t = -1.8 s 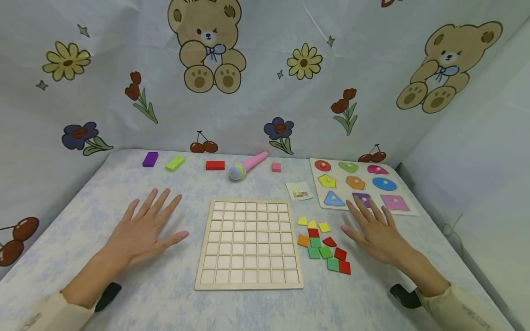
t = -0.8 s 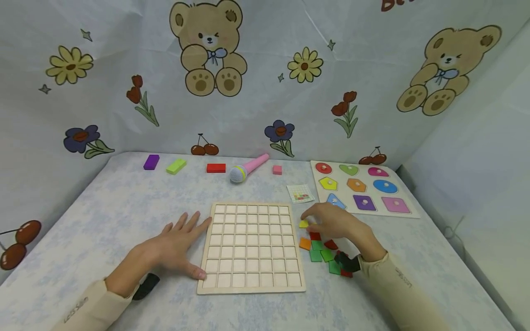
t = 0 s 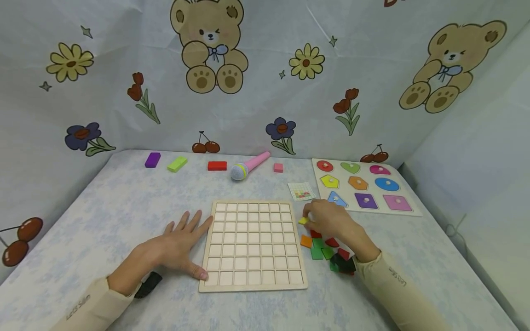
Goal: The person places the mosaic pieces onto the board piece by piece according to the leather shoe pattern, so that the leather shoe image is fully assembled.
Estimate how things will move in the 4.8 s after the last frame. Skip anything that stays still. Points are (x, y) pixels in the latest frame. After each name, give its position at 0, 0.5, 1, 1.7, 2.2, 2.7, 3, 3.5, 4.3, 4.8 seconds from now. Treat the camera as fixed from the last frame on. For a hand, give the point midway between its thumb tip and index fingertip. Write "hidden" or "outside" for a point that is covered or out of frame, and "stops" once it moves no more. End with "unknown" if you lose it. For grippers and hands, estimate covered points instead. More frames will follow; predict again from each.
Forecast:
yellow quarter-circle mosaic tile: (302, 221) (279, 218) (245, 228) (229, 237) stops
yellow quarter-circle mosaic tile: (314, 225) (314, 225) (314, 225) (314, 225) (314, 225) (314, 225) (314, 225) (314, 225) (317, 224) (299, 222)
right hand: (307, 223) (283, 222) (251, 230) (234, 240) (235, 248) (267, 237) (299, 227) (318, 228) (319, 228) (310, 224)

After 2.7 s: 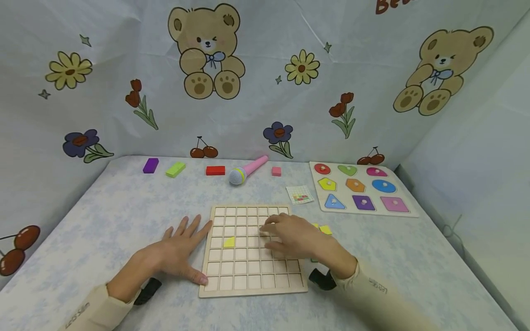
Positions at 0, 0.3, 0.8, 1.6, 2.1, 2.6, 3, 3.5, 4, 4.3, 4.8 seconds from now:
yellow quarter-circle mosaic tile: (315, 225) (315, 225) (312, 227) (316, 226) (298, 225) (279, 223) (255, 239) stops
right hand: (266, 240) (298, 230) (316, 230) (317, 230) (308, 226) (278, 225) (254, 235) (253, 242) (266, 244) (289, 238) (326, 230)

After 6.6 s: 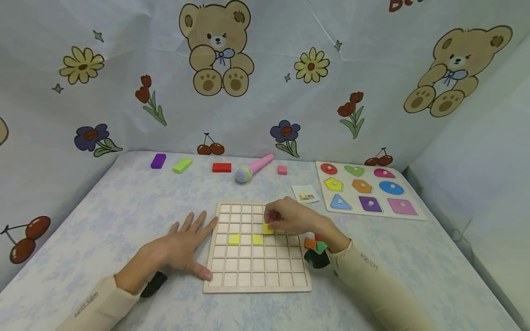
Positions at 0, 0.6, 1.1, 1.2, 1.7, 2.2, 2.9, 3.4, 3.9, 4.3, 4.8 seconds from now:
yellow square mosaic tile: (268, 228) (246, 246) (245, 251) stops
orange square mosaic tile: (310, 244) hidden hidden hidden hidden (308, 245) (307, 240) (268, 239) (238, 248) (232, 252) (231, 252)
right hand: (271, 227) (249, 245) (252, 250) (254, 248) (286, 238) (310, 248) (308, 245) (271, 244) (243, 251) (235, 257) (249, 263)

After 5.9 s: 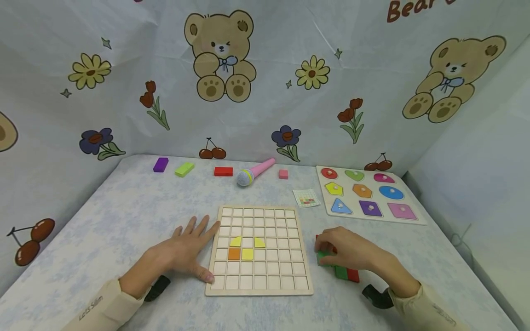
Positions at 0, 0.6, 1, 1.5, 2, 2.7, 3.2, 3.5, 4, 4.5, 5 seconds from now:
teal-green square mosaic tile: (321, 258) (321, 262) (318, 259) (278, 250) (241, 260) (232, 268) stops
right hand: (319, 260) (322, 265) (320, 261) (282, 249) (246, 258) (243, 274) (271, 269) (302, 254) (322, 241) (322, 241) (317, 239)

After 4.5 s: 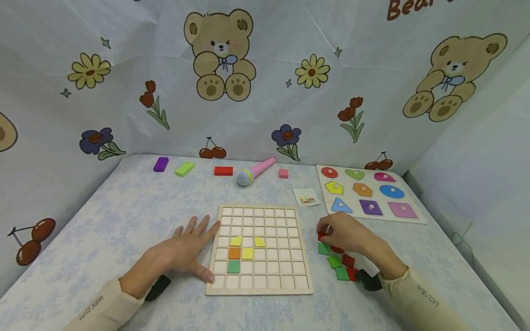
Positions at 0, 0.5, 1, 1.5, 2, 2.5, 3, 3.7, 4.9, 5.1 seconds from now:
red square mosaic tile: (321, 235) (318, 233) (278, 240) (248, 263) stops
red square mosaic tile: (348, 261) (348, 261) (348, 261) (348, 261) (348, 261) (348, 261) (349, 262) (347, 252) (258, 264) (258, 266)
right hand: (322, 240) (317, 238) (278, 246) (248, 268) (254, 276) (287, 274) (344, 257) (347, 259) (257, 272) (261, 274)

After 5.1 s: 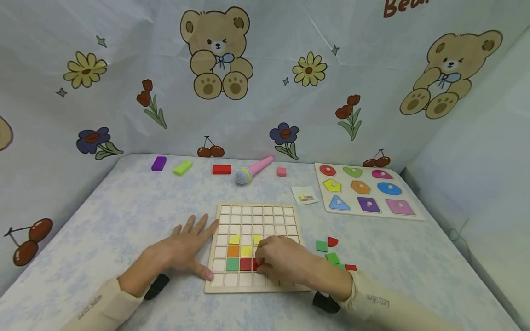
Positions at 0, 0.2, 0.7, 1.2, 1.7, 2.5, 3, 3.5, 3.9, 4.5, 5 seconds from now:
bright green square mosaic tile: (333, 258) (333, 258) (333, 258) (333, 258) (332, 260) (330, 258) (301, 256) (275, 265) stops
right hand: (260, 271) (259, 271) (277, 278) (326, 264) (334, 265) (331, 264) (303, 261) (277, 270) (274, 274) (284, 286) (327, 255)

